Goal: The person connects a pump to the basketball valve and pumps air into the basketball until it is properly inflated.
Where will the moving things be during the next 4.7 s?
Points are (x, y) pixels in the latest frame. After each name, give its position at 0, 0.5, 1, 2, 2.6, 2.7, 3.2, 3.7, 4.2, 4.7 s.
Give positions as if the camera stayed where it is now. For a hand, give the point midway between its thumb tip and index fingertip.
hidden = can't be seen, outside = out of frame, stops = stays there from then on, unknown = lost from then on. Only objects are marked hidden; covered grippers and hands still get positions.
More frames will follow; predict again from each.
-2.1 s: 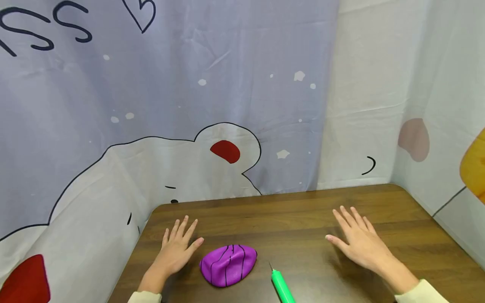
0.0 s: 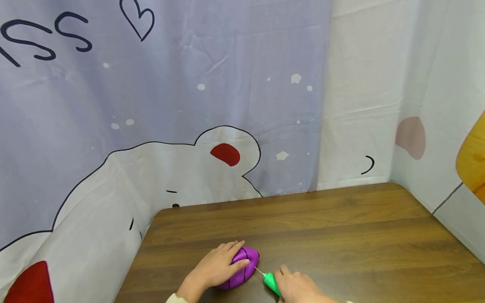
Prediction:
small purple basketball: (239, 268) (240, 268) (239, 267) (236, 268) (234, 269) (235, 268) (236, 269) (240, 266) (243, 264) (247, 261)
green hand pump: (276, 287) (288, 274) (297, 266) (311, 247) (310, 247) (311, 246) (309, 244) (307, 242) (306, 241) (301, 245)
left hand: (243, 248) (245, 254) (245, 255) (245, 252) (251, 257) (250, 257) (249, 256) (250, 252) (247, 248) (249, 243)
right hand: (276, 286) (287, 274) (296, 264) (304, 245) (299, 243) (299, 242) (297, 241) (296, 240) (293, 238) (290, 241)

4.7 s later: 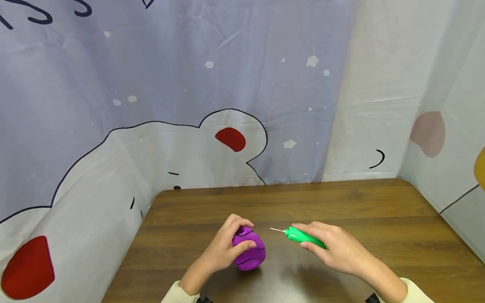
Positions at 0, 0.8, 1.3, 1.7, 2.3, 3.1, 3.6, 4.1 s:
green hand pump: (305, 238) (298, 244) (294, 243) (292, 244) (290, 243) (291, 242) stops
left hand: (251, 233) (257, 242) (258, 243) (260, 244) (260, 245) (259, 244) (259, 241) (260, 245)
right hand: (293, 233) (288, 241) (286, 242) (284, 243) (281, 242) (285, 239) stops

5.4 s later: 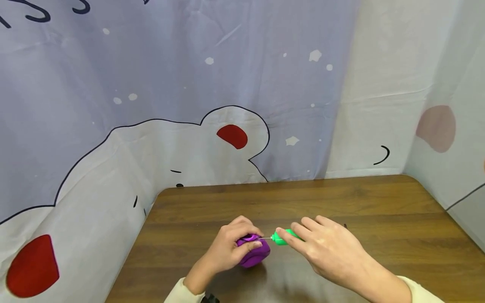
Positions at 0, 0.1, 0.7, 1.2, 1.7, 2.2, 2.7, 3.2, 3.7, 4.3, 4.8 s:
small purple basketball: (252, 252) (252, 252) (254, 252) (254, 252) (255, 247) (255, 245) (254, 245) (253, 246) (233, 246) (231, 247) (231, 242)
green hand pump: (293, 236) (292, 235) (293, 230) (291, 231) (293, 229) (294, 228) (292, 231) (288, 233) (284, 242) (288, 243) (287, 239)
left hand: (260, 238) (260, 238) (262, 238) (262, 238) (262, 234) (262, 236) (263, 237) (260, 238) (256, 241) (262, 244) (282, 238)
right hand: (288, 233) (287, 233) (283, 229) (280, 231) (282, 227) (286, 224) (281, 229) (278, 229) (279, 240) (287, 243) (286, 240)

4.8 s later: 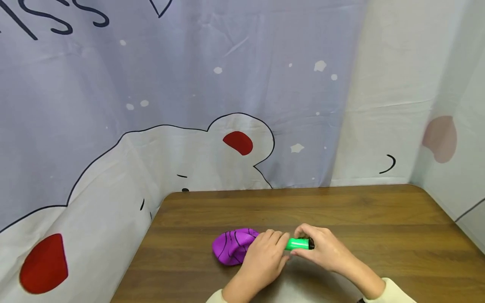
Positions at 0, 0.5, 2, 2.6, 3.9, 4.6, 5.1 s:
green hand pump: (291, 244) (288, 234) stops
left hand: (286, 243) (285, 232) (290, 231) (293, 234) (290, 237) stops
right hand: (290, 245) (308, 228) (343, 221) (317, 224) (319, 223) (324, 223) (334, 221)

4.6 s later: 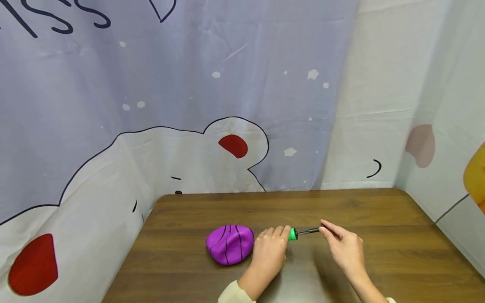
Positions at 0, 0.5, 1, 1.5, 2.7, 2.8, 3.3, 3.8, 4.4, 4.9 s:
right hand: (317, 222) (325, 221) (299, 229) (326, 220) (310, 225) (317, 222) (318, 222) (297, 228) (328, 219) (309, 224)

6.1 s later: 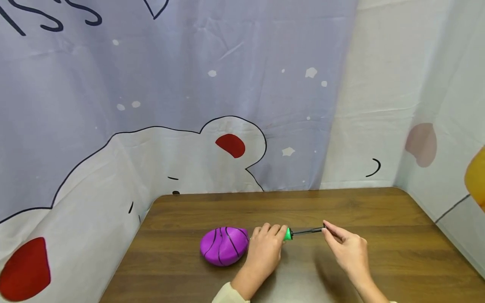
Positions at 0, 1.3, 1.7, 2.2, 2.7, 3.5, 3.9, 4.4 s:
right hand: (320, 224) (321, 226) (297, 231) (317, 226) (321, 225) (309, 228) (327, 224) (311, 229)

